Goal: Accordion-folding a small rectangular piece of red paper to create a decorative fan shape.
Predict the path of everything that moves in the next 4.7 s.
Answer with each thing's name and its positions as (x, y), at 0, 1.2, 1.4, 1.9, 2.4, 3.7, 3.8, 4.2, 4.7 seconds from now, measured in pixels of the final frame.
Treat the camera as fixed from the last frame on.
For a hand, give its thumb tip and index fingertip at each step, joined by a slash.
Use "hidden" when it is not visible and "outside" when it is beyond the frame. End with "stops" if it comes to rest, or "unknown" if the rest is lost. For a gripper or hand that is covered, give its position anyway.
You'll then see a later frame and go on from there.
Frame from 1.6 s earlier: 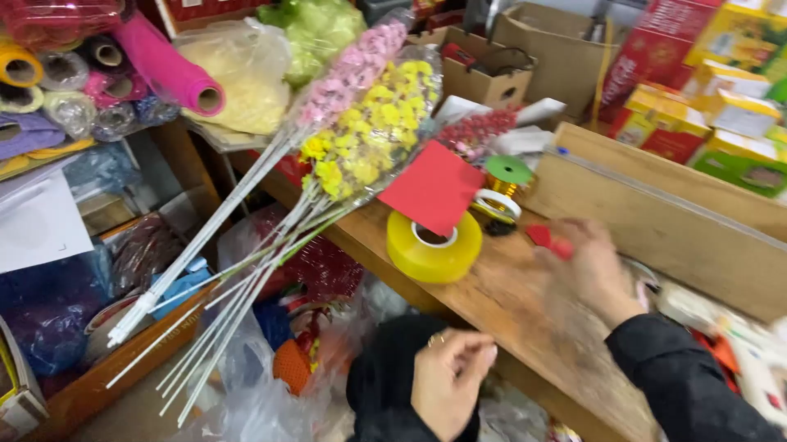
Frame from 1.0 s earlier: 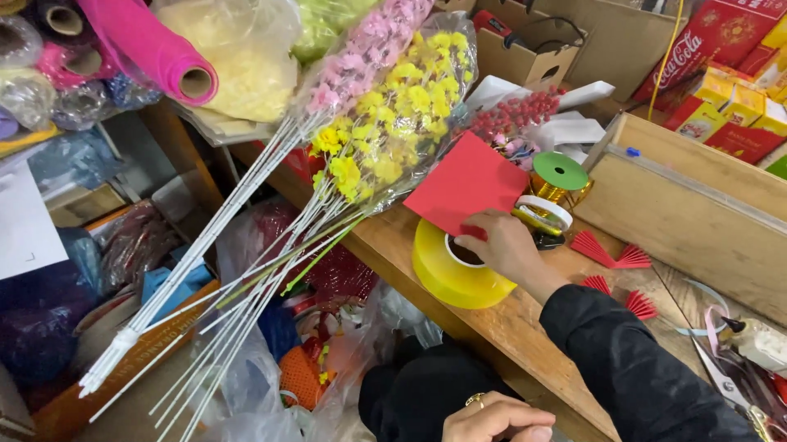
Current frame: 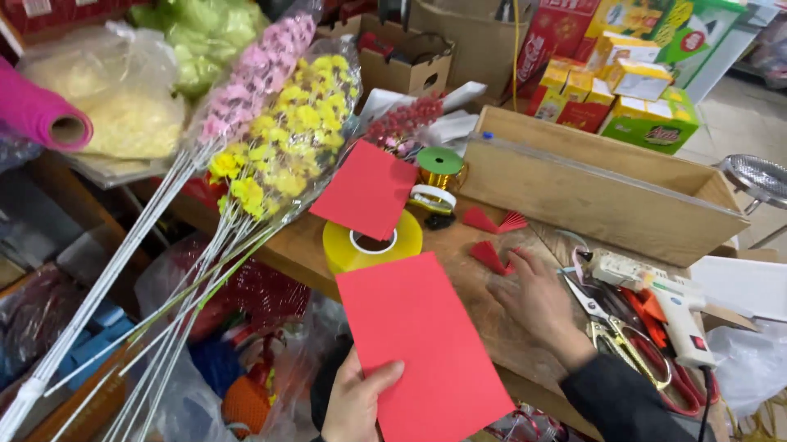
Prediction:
red rectangular paper sheet: (421, 347) (531, 298) (527, 297) (505, 293) (505, 294) (499, 285) (498, 286) (489, 286) (491, 288)
pleated red paper fan: (496, 260) (501, 222) stops
left hand: (401, 362)/(395, 331) (495, 343)/(483, 306) (534, 381)/(509, 323) (484, 376)/(489, 332) (480, 377)/(485, 310) (483, 335)/(474, 338) (485, 332)/(474, 337) (481, 330)/(480, 335) (495, 385)/(478, 330)
right hand: (491, 287)/(505, 255) (561, 386)/(558, 348) (531, 388)/(539, 341) (500, 394)/(515, 338) (503, 383)/(512, 335) (514, 336)/(511, 330) (518, 337)/(516, 332) (505, 371)/(507, 329) (491, 371)/(498, 325)

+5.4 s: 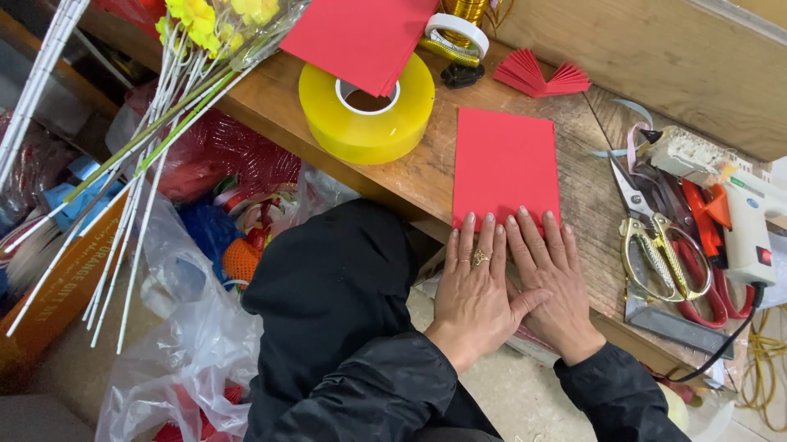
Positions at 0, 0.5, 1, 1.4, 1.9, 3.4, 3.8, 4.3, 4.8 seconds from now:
red rectangular paper sheet: (505, 169) (507, 169) (517, 167) (522, 167) stops
left hand: (549, 302)/(499, 232) (549, 299)/(500, 231) (551, 296)/(504, 227) (551, 296)/(505, 228) (551, 298)/(507, 226) (554, 288)/(508, 218) (551, 284)/(514, 221) (493, 272)/(461, 208) (488, 272)/(462, 211)
right hand: (497, 282)/(507, 223) (499, 283)/(508, 224) (497, 280)/(512, 222) (496, 281)/(511, 222) (494, 280)/(516, 223) (526, 290)/(562, 232) (531, 291)/(564, 233) (497, 292)/(529, 218) (531, 302)/(564, 238)

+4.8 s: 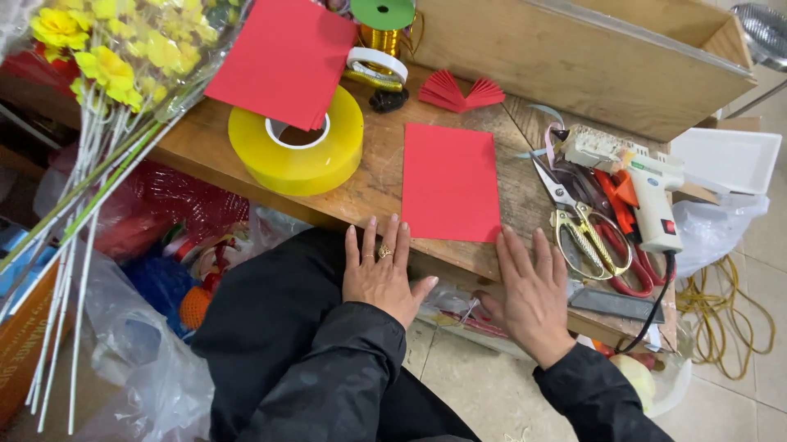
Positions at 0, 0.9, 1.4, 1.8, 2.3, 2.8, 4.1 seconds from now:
red rectangular paper sheet: (451, 183) (460, 206) (434, 187) (432, 189) (443, 176) (447, 169) (444, 170)
left hand: (435, 280)/(404, 226) (414, 257)/(411, 236) (437, 251)/(434, 206) (438, 241)/(436, 233) (428, 215)/(432, 211) (423, 207)/(429, 204) (474, 265)/(433, 219)
right hand: (482, 301)/(500, 237) (459, 269)/(457, 272) (481, 240)/(477, 240) (474, 246)/(470, 239) (479, 222)/(481, 212) (456, 238)/(454, 211) (442, 259)/(450, 215)

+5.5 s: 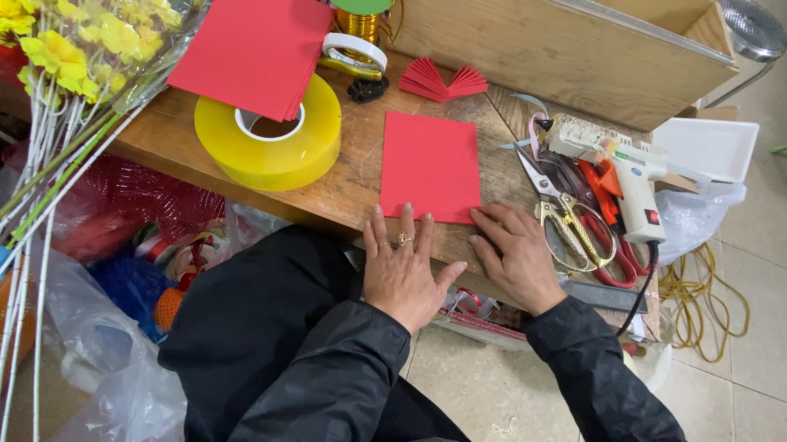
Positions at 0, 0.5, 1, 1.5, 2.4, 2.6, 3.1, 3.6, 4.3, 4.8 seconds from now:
red rectangular paper sheet: (430, 167) (430, 166) (431, 166) (431, 167) (428, 168) (430, 170) (431, 171) (428, 175) (489, 161) (422, 185)
left hand: (465, 262)/(427, 218) (469, 267)/(438, 221) (464, 268)/(439, 220) (464, 263)/(439, 221) (456, 254)/(411, 213) (424, 249)/(381, 207) (398, 250)/(387, 204) (391, 262)/(386, 209) (394, 246)/(396, 225) (421, 239)/(421, 222)
right hand: (473, 238)/(471, 214) (460, 243)/(459, 210) (457, 245)/(450, 218) (463, 250)/(457, 223) (474, 254)/(473, 223) (480, 253)/(478, 223) (387, 237)/(387, 208) (478, 263)/(491, 225) (475, 239)/(483, 238) (465, 240)/(456, 233)

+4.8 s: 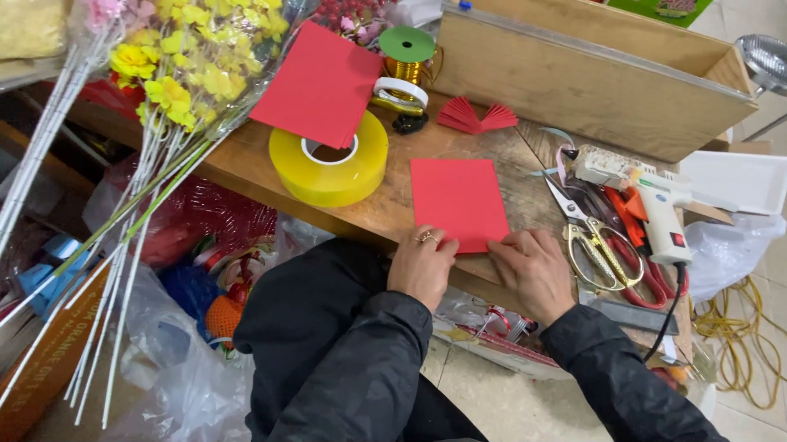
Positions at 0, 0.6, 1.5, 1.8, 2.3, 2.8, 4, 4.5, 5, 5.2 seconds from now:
left hand: (456, 254)/(456, 239) (453, 235)/(450, 233) (450, 246)/(450, 240) (455, 246)/(456, 248) (499, 289)/(455, 248) (499, 290)/(456, 247) (503, 288)/(457, 248) (501, 285)/(456, 248) (552, 284)/(502, 239) (523, 278)/(469, 242)
right hand: (498, 256)/(489, 249) (486, 237)/(487, 229) (476, 258)/(470, 238) (469, 266)/(470, 241) (469, 272)/(468, 242) (468, 272)/(470, 241) (465, 283)/(463, 243) (485, 273)/(488, 242) (503, 280)/(506, 245) (502, 277)/(506, 244)

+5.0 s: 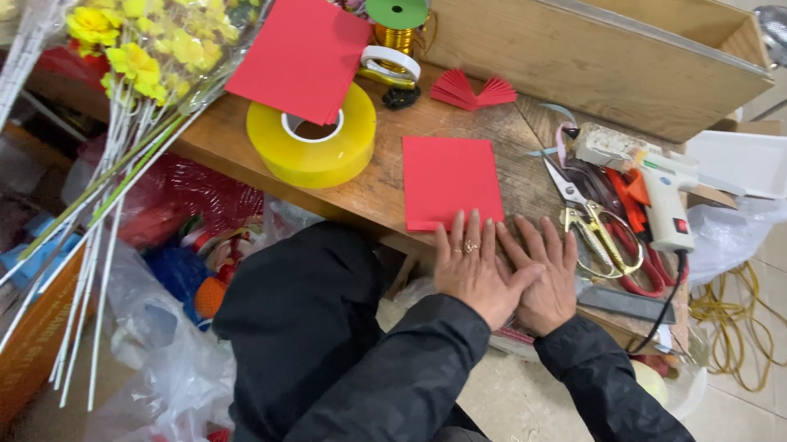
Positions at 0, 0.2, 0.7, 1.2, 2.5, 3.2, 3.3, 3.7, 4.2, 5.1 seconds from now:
red rectangular paper sheet: (451, 183) (452, 185) (452, 188) (463, 219) (446, 181) (453, 171) stops
left hand: (541, 272)/(491, 223) (511, 266)/(457, 226) (452, 263)/(410, 222) (441, 250)/(436, 258) (437, 209)/(441, 205) (434, 201)/(439, 197) (435, 202)/(443, 199) (443, 208)/(442, 206) (461, 229)/(438, 203) (469, 242)/(435, 207)
right hand: (493, 266)/(497, 229) (491, 263)/(497, 228) (490, 263)/(504, 229) (462, 270)/(461, 280) (481, 213)/(478, 208) (474, 208)/(473, 201) (475, 206)/(474, 201) (476, 216)/(467, 205) (460, 239)/(458, 213) (463, 242)/(459, 211)

